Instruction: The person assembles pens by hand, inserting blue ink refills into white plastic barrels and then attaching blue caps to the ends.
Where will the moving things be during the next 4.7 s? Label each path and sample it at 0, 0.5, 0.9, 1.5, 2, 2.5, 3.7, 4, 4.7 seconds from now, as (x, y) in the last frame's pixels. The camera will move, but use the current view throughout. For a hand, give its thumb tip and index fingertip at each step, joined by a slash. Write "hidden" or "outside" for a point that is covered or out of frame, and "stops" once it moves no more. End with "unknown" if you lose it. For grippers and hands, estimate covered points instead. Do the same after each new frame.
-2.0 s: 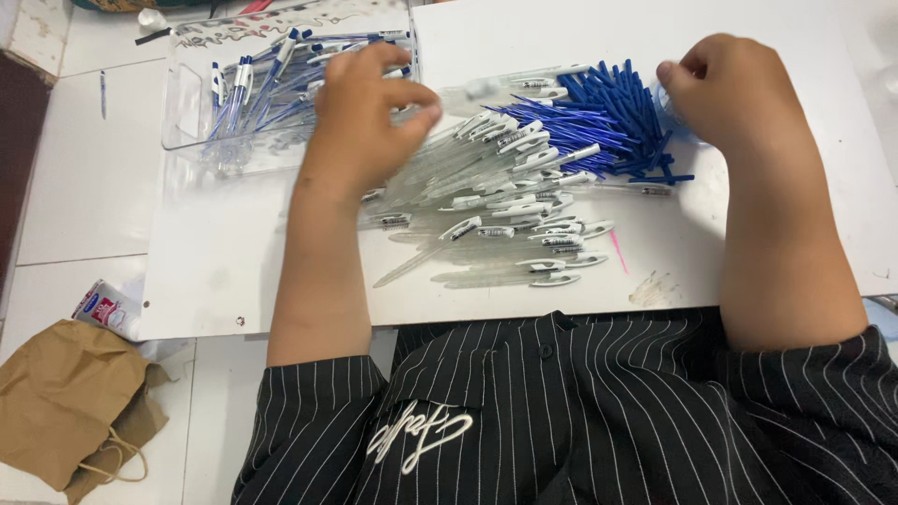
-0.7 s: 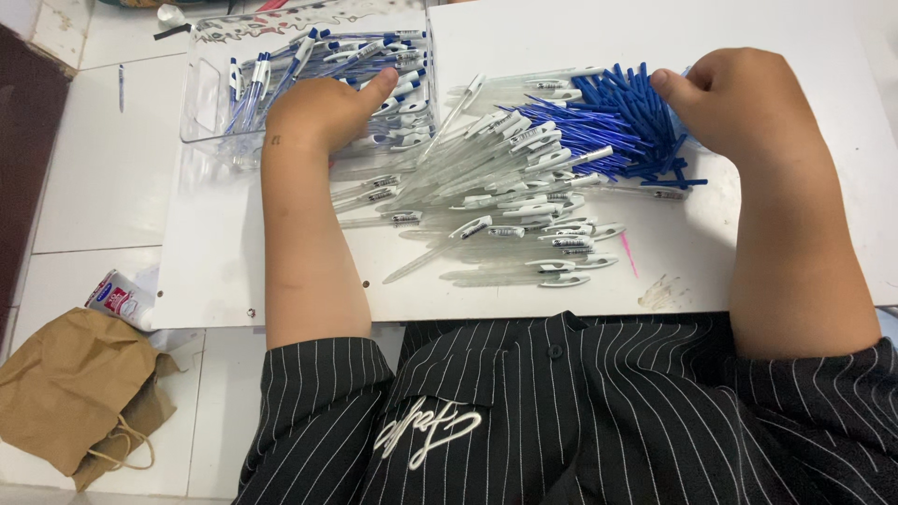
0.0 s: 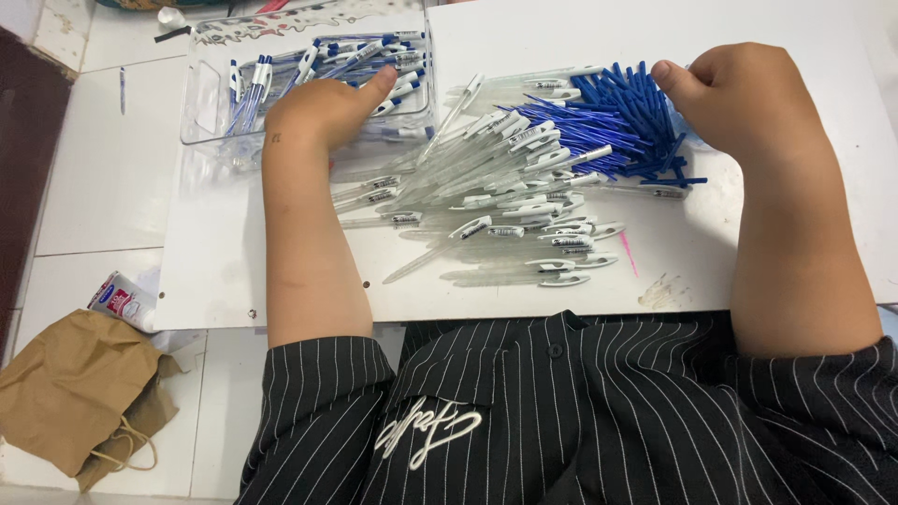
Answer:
clear pen barrel with white clip: hidden (338, 63) (490, 122) (501, 104) (510, 116) (452, 82) (477, 92) (456, 83) (476, 94)
blue pen cap: hidden hidden (540, 155) (573, 109) (585, 114) (643, 44) hidden hidden hidden
blue ink refill: hidden hidden hidden hidden hidden hidden (574, 112) (589, 92) hidden
left hand: (391, 62)/(361, 133) (360, 80)/outside (492, 118)/(543, 47) (521, 120)/(515, 77) (528, 127)/(515, 116) (470, 89)/(458, 83) (478, 80)/(493, 75) (450, 83)/(470, 70) (469, 90)/(487, 85)
right hand: (664, 66)/(732, 101) (661, 52)/(691, 20) (547, 158)/(544, 152) (583, 112)/(582, 110) (596, 103)/(606, 129) (693, 36)/(685, 73) (583, 111)/(574, 129) (611, 96)/(616, 116) (578, 117)/(581, 91)

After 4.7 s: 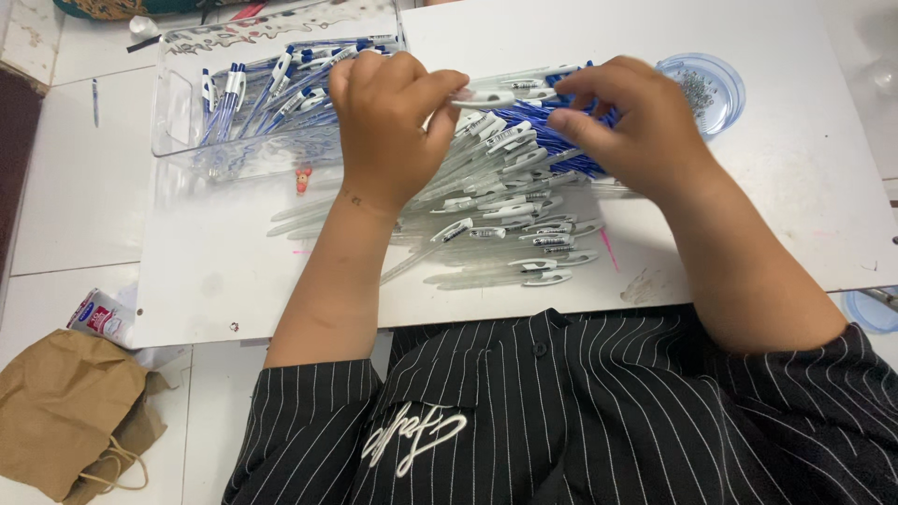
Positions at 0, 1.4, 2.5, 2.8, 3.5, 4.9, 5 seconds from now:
clear pen barrel with white clip: hidden hidden hidden hidden (455, 141) (457, 97) (454, 96)
blue pen cap: hidden hidden hidden hidden (519, 157) (662, 39) (669, 36)
left hand: (445, 94)/(463, 88) (384, 62)/(368, 58) (376, 79)/(356, 152) (350, 71)/(313, 121) (495, 107)/(495, 115) (460, 112)/(450, 132) (461, 112)/(454, 119)
right hand: (555, 116)/(557, 91) (678, 74)/(697, 93) (639, 77)/(701, 119) (634, 78)/(676, 119) (521, 166)/(516, 156) (713, 25)/(697, 66) (718, 18)/(707, 69)

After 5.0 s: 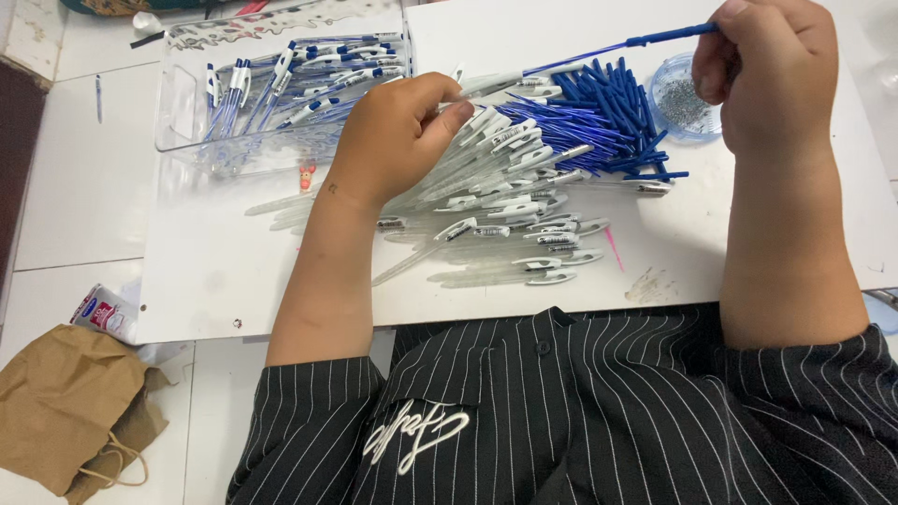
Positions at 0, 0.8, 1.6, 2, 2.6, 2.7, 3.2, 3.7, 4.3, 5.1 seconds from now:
clear pen barrel with white clip: (457, 93) (447, 92) (459, 113) (450, 105) (499, 125) (501, 126) (506, 125) (500, 119) (493, 128) hidden
left hand: (464, 109)/(457, 116) (456, 107)/(446, 117) (465, 122)/(464, 122) (464, 113)/(461, 103) (478, 101)/(512, 110) (476, 100)/(515, 112) (502, 103)/(522, 122) (502, 96)/(539, 90) (418, 80)/(481, 50) (365, 63)/(320, 120)
right hand: (724, 16)/(712, 67) (666, 108)/(667, 139) (619, 95)/(615, 90) (594, 113)/(592, 111) (549, 107)/(530, 134) (551, 105)/(533, 132) (533, 126)/(531, 163) (530, 134)/(525, 170) (547, 132)/(544, 144) (553, 157)/(558, 138)

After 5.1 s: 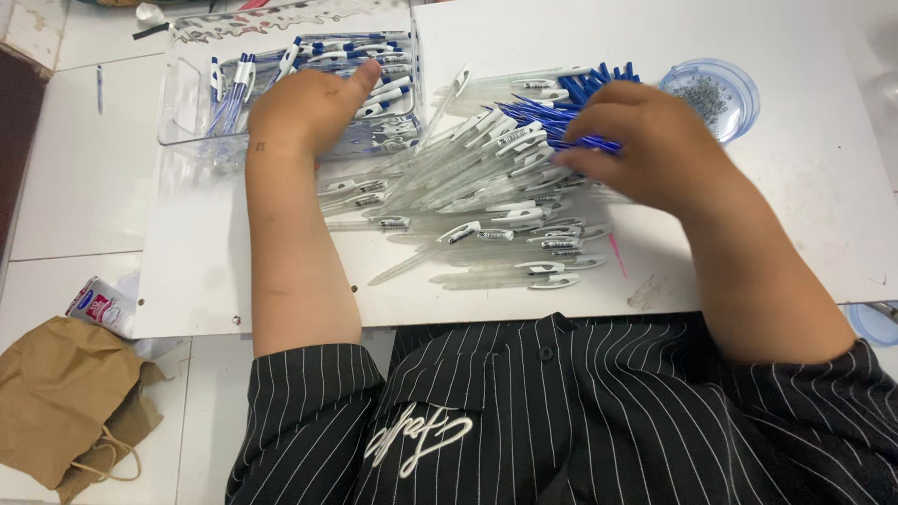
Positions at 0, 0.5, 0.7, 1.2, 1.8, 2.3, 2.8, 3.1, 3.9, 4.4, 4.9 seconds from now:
clear pen barrel with white clip: hidden hidden hidden hidden hidden hidden hidden hidden hidden (536, 119) (572, 99)
blue pen cap: hidden hidden hidden hidden hidden hidden hidden hidden hidden (609, 110) (556, 66)
left hand: (373, 59)/(326, 115) (373, 56)/(329, 118) (377, 64)/(365, 73) (371, 67)/(358, 59) (458, 90)/(455, 97) (528, 144)/(530, 146) (364, 46)/(324, 117) (362, 69)/(341, 124) (347, 54)/(317, 105) (518, 129)/(516, 131) (502, 105)/(512, 57)
right hand: (560, 160)/(566, 141) (614, 82)/(631, 93) (577, 119)/(582, 104) (598, 101)/(597, 100) (623, 95)/(619, 96) (529, 148)/(538, 144) (714, 94)/(718, 118) (697, 99)/(701, 97) (688, 49)/(703, 57) (544, 149)/(535, 112) (576, 119)/(556, 109)

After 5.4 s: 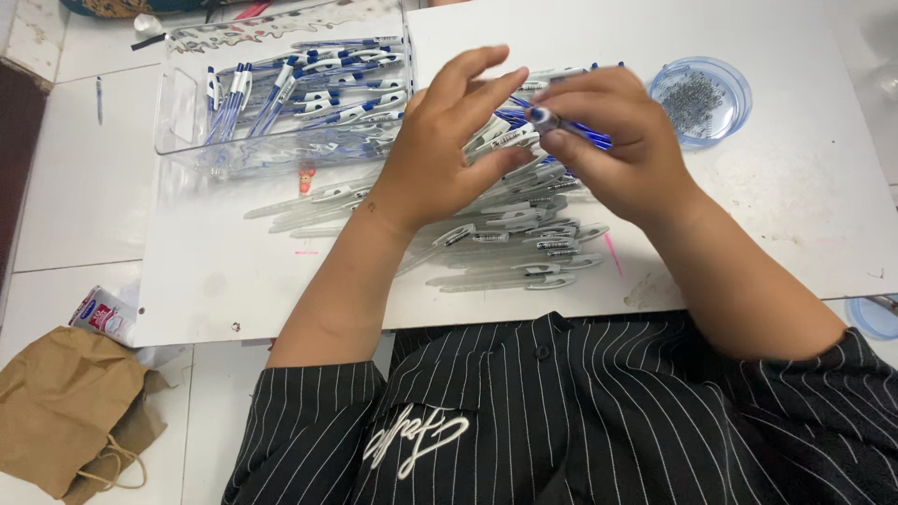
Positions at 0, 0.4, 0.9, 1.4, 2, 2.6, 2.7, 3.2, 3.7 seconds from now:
clear pen barrel with white clip: (550, 123) (538, 129) (508, 117) (501, 114) (454, 82) (486, 109) (496, 116) (497, 115) (471, 93)
blue pen cap: (537, 115) (612, 109) (583, 104) (585, 102) (640, 61) hidden hidden hidden hidden
blue ink refill: hidden (531, 132) (498, 119) (491, 115) (444, 85) (482, 107) (496, 116) (513, 121) (565, 115)
left hand: (529, 156)/(525, 73) (516, 143)/(523, 137) (491, 127)/(492, 122) (484, 124)/(480, 122) (445, 95)/(446, 86) (478, 110)/(480, 102) (489, 112)/(494, 105) (490, 109)/(488, 102) (459, 94)/(454, 91)
right hand: (543, 136)/(533, 114) (550, 139)/(544, 111) (589, 103)/(588, 106) (608, 90)/(606, 117) (677, 63)/(660, 68) (616, 64)/(600, 99) (581, 89)/(559, 125) (552, 113)/(544, 143) (578, 115)/(581, 128)

